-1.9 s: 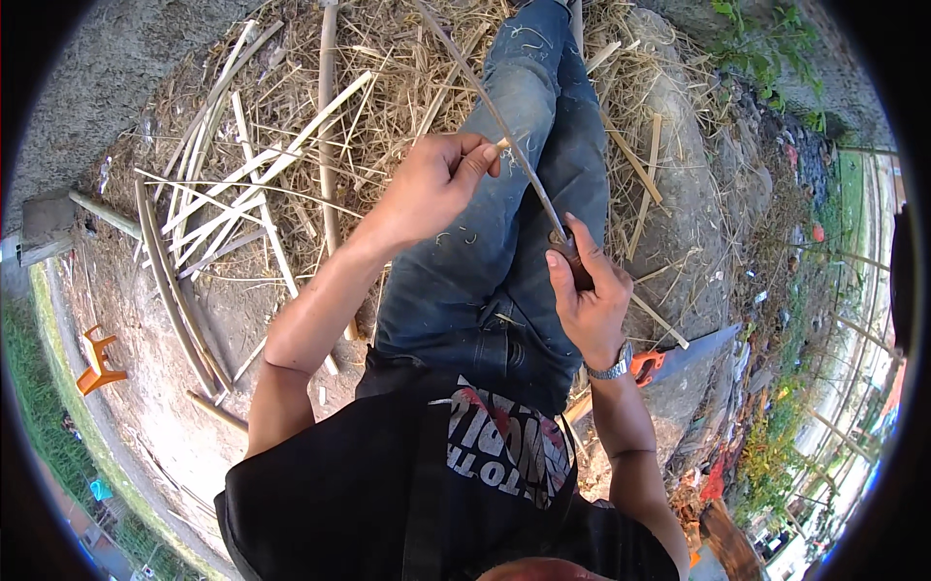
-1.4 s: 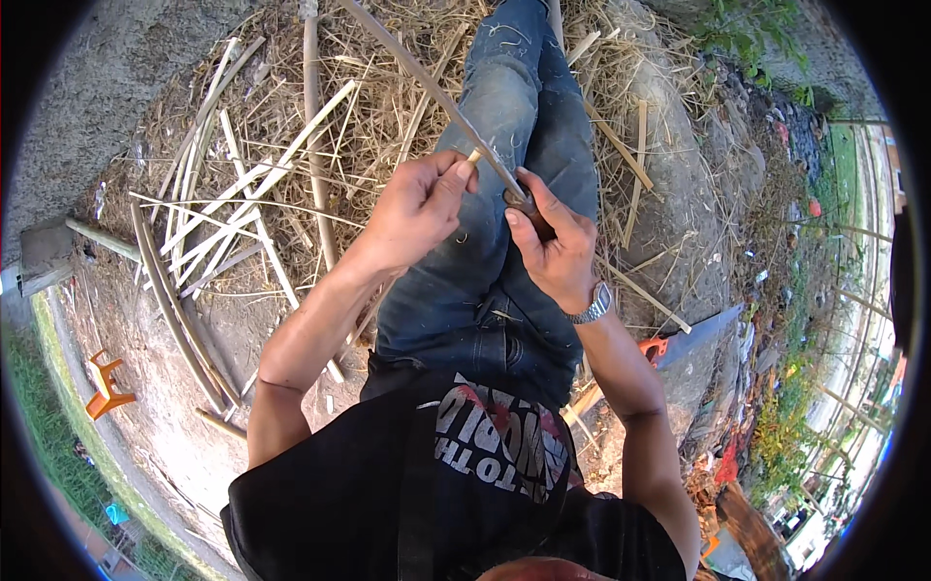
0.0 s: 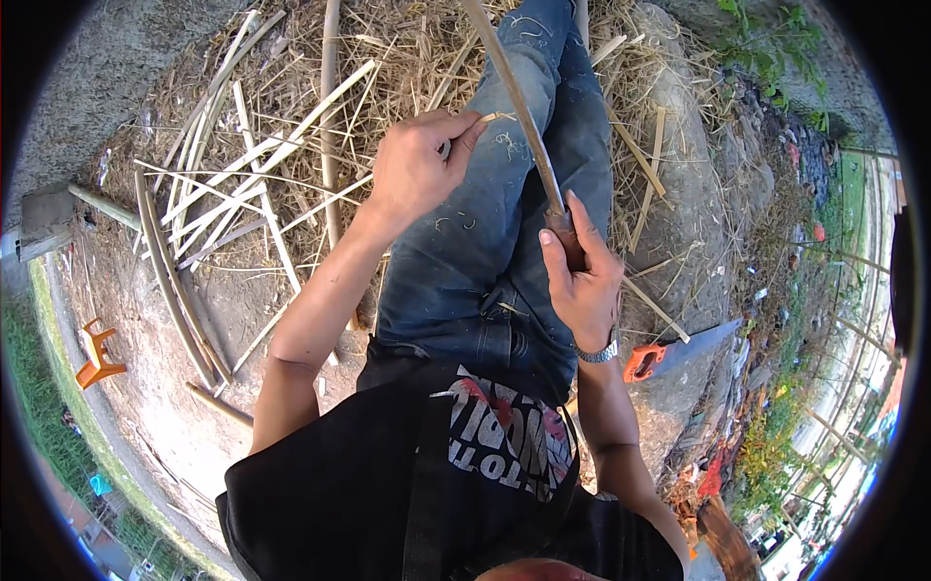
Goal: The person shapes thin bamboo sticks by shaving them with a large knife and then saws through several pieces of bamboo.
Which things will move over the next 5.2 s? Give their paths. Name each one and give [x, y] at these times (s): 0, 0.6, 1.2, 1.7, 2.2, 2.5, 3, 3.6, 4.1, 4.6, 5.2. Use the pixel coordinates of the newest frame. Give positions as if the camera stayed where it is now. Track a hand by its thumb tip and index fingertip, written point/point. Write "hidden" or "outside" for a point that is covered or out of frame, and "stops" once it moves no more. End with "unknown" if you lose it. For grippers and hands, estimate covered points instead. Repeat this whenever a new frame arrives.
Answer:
large knife with wooden handle: [527, 128] [505, 123] [531, 161] [624, 88] [473, 103] [463, 91] [578, 70] [623, 98] [634, 230] [610, 257] [610, 257]
thin pointed bamboo stick: [390, 167] [388, 171] [405, 188] [442, 109] [465, 125] [463, 178] [457, 150] [424, 114] [252, 64] [394, 97] [558, 198]
left hand: [478, 124]/[476, 112] [480, 127]/[473, 118] [506, 172]/[521, 168] [445, 106]/[451, 124] [463, 109]/[477, 152] [494, 134]/[501, 183] [446, 125]/[457, 184] [415, 91]/[442, 136] unknown
right hand: [547, 233]/[570, 193] [531, 231]/[552, 191] [530, 163]/[553, 123] [623, 178]/[649, 138] [548, 234]/[567, 183] [544, 214]/[562, 167] [594, 181]/[620, 138] [624, 202]/[650, 178] [640, 252]/[661, 243] [541, 209]/[546, 178] [569, 283]/[564, 275]

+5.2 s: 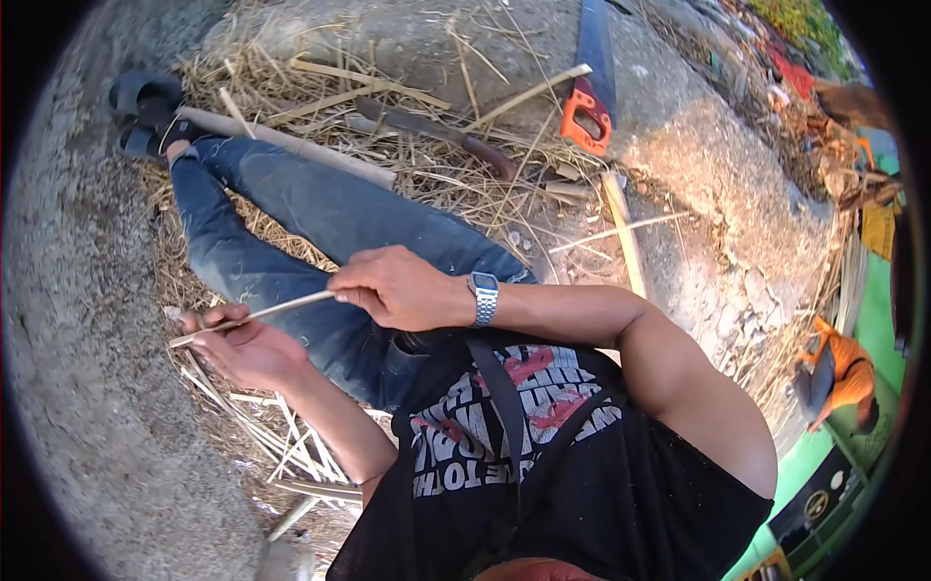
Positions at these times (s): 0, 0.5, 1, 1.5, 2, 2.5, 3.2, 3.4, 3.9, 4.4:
thin pointed bamboo stick: [255, 315] [278, 265] [269, 259] [181, 243] [169, 329] [171, 361] [200, 324] [200, 332] [141, 375] [174, 375]
long slender bamboo stick: [618, 231] [618, 231] [621, 193] [200, 162] [131, 214] [165, 234] [203, 298] [195, 316] [193, 365] [161, 343]
left hand: [194, 338]/[189, 312] [207, 290]/[214, 268] [202, 286]/[209, 262] [171, 246]/[185, 224] [142, 324]/[138, 308] [151, 352]/[151, 336] [157, 307]/[163, 282] [149, 321]/[153, 301] [124, 373]/[119, 355] [139, 404]/[132, 387]
right hand: [347, 291]/[342, 291] [548, 220]/[557, 206] [588, 185]/[581, 188] [347, 197]/[335, 185] [247, 201]/[229, 179] [268, 215]/[259, 203] [264, 287]/[258, 293] [273, 302]/[276, 309] [315, 341]/[305, 332] [303, 160]/[276, 130]

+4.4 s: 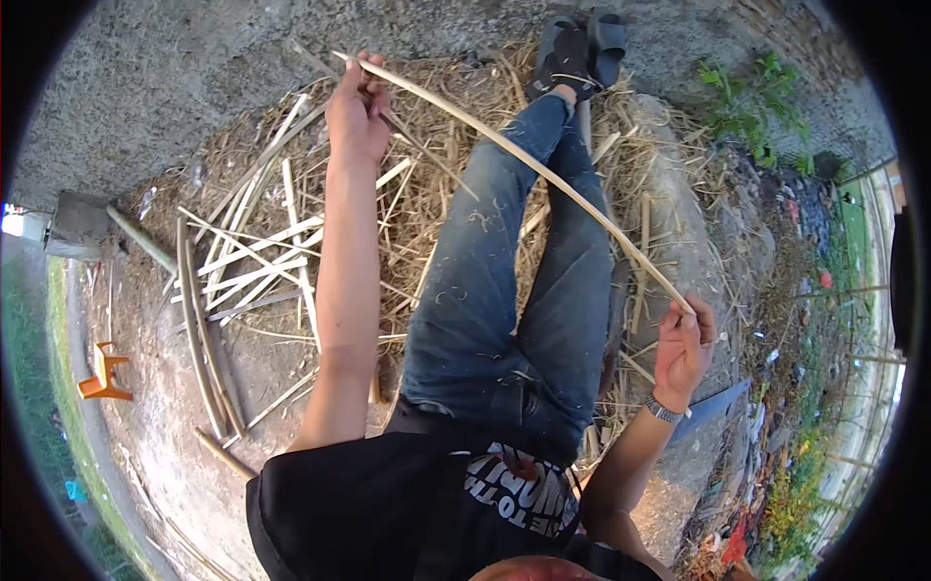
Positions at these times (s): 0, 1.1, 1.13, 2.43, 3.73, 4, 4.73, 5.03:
thin pointed bamboo stick: [390, 119] [408, 136] [388, 133] [445, 212] [484, 183] [490, 187] [509, 193] [514, 201]
long slender bamboo stick: [527, 157] hidden hidden [743, 135] [571, 267] [592, 262] [634, 294] [623, 301]
left hand: [349, 59]/[369, 50] [387, 34]/[420, 36] [387, 40]/[420, 41] [462, 167]/[470, 150] [483, 187]/[489, 168] [488, 191]/[493, 173] [505, 197]/[510, 184] [509, 204]/[515, 192]

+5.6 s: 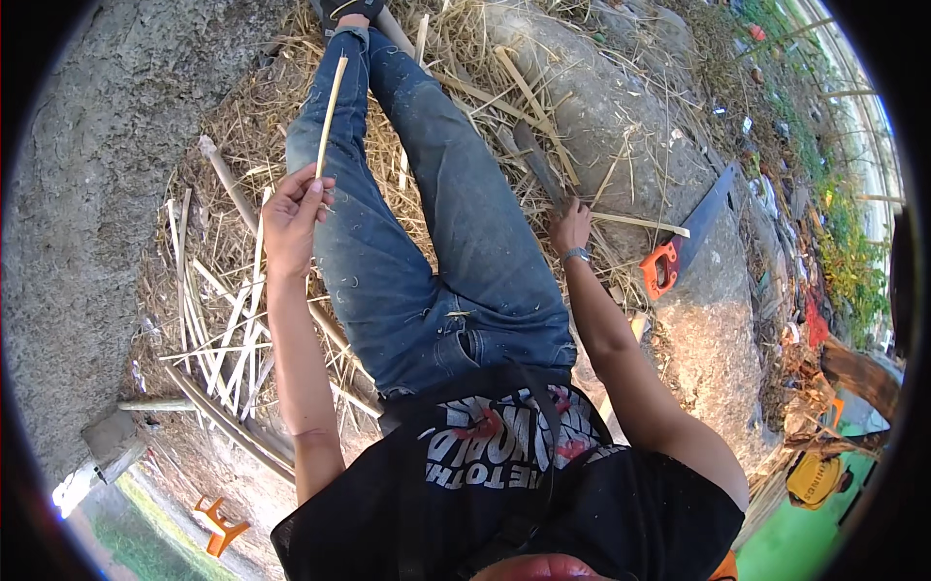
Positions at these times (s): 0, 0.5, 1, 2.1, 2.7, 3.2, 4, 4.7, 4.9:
large knife with wooden handle: [550, 183] [525, 201] [641, 152] [600, 59] [607, 48] [606, 50] outside outside [617, 22]
thin pointed bamboo stick: [320, 174] [331, 181] [511, 58] [583, 117] [586, 120] [588, 118] [479, 5] [554, 32] [465, 8]
left hand: [319, 180]/[318, 160] [330, 185]/[332, 173] [509, 58]/[519, 45] [580, 115]/[570, 113] [575, 114]/[567, 112] [579, 111]/[569, 111] [476, 10]/[477, 19] [515, 48]/[509, 53] [444, 29]/[447, 35]
right hand: [557, 215]/[570, 197] [561, 230]/[574, 216] [614, 237]/[625, 236] [574, 167]/[573, 184] [594, 164]/[585, 183] [592, 169]/[584, 186] [560, 114]/[568, 124] [573, 127]/[578, 130] [618, 141]/[629, 146]

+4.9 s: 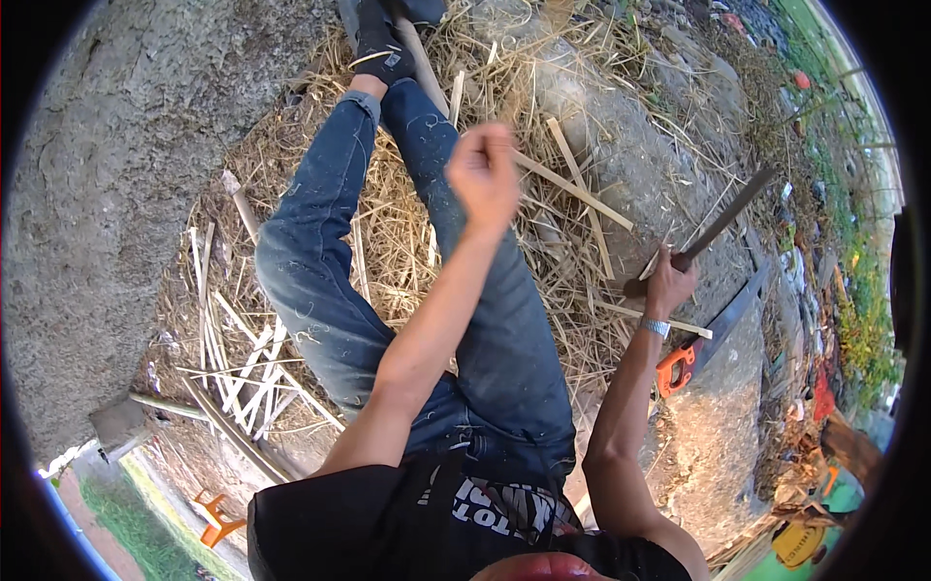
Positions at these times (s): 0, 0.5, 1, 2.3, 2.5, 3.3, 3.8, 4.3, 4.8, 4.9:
large knife with wooden handle: [713, 232] [522, 132] [436, 122] [721, 238] [707, 248] [685, 255] [661, 231] [645, 221] [669, 238] [641, 219]
thin pointed bamboo stick: [516, 94] [94, 392] [112, 343] [657, 146] [673, 187] [652, 204] [648, 202] [639, 198] stops
wide flat pale bamboo strip: [455, 102] [455, 102] [430, 126] [649, 216] [610, 205] [646, 208] stops
left hand: [488, 123]/[492, 129] [128, 375]/[139, 336] [166, 340]/[184, 305] [591, 163]/[596, 152] [636, 185]/[640, 181] [626, 202]/[626, 207] [624, 201]/[625, 198] [623, 195]/[625, 193] [616, 185]/[620, 187] [617, 186]/[619, 188]
right hand: [662, 240]/[672, 246] [489, 174]/[499, 169] [436, 153]/[453, 148] [681, 214]/[686, 230] [685, 233]/[681, 245] [650, 265]/[645, 283] [649, 256]/[638, 276] [642, 254]/[631, 271] [654, 256]/[640, 270] [637, 252]/[629, 268]

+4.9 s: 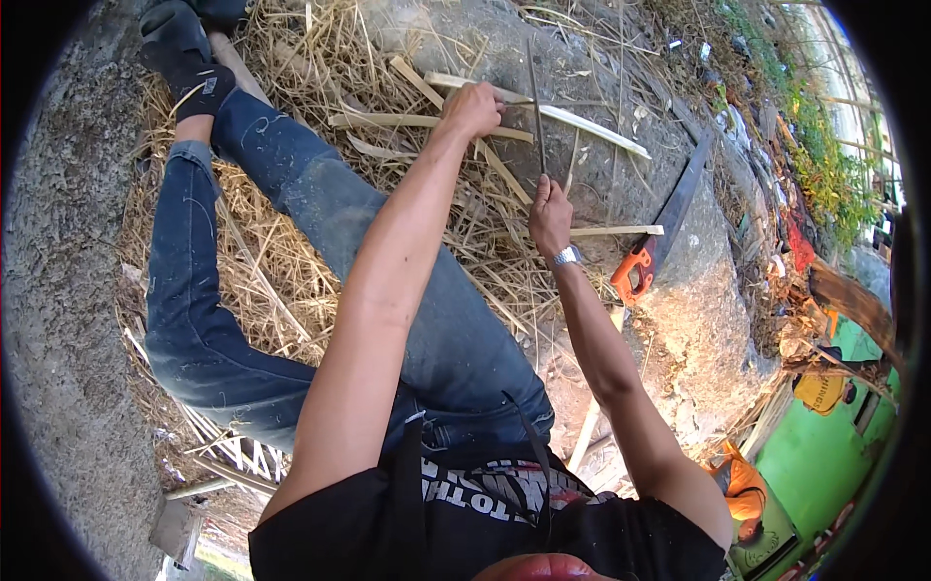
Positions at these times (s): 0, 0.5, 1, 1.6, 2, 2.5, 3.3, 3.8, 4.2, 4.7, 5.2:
large knife with wooden handle: [540, 134] [603, 110] [539, 141] [552, 149] [556, 164] [537, 159] [556, 153] [586, 249] [546, 289] [546, 276] hidden
thin pointed bamboo stick: [535, 103] [528, 102] [501, 104] [490, 99] [499, 106] hidden hidden hidden [196, 464] [188, 453] [141, 456]
left hand: [500, 107]/[504, 107] [495, 101]/[489, 101] [487, 94]/[478, 97] [480, 98]/[472, 102] [491, 105]/[489, 105] [495, 141]/[488, 139] [487, 141]/[488, 133] [142, 438]/[120, 421] [217, 466]/[201, 453] [203, 451]/[190, 442] [149, 462]/[140, 445]
right hand: [546, 173]/[544, 191] [614, 156]/[580, 184] [545, 168]/[539, 197] [542, 178]/[545, 199] [538, 183]/[541, 197] [531, 192]/[537, 199] [550, 201]/[553, 211] [556, 294]/[563, 289] [538, 333]/[549, 325] [545, 298]/[550, 297] [634, 218]/[636, 215]

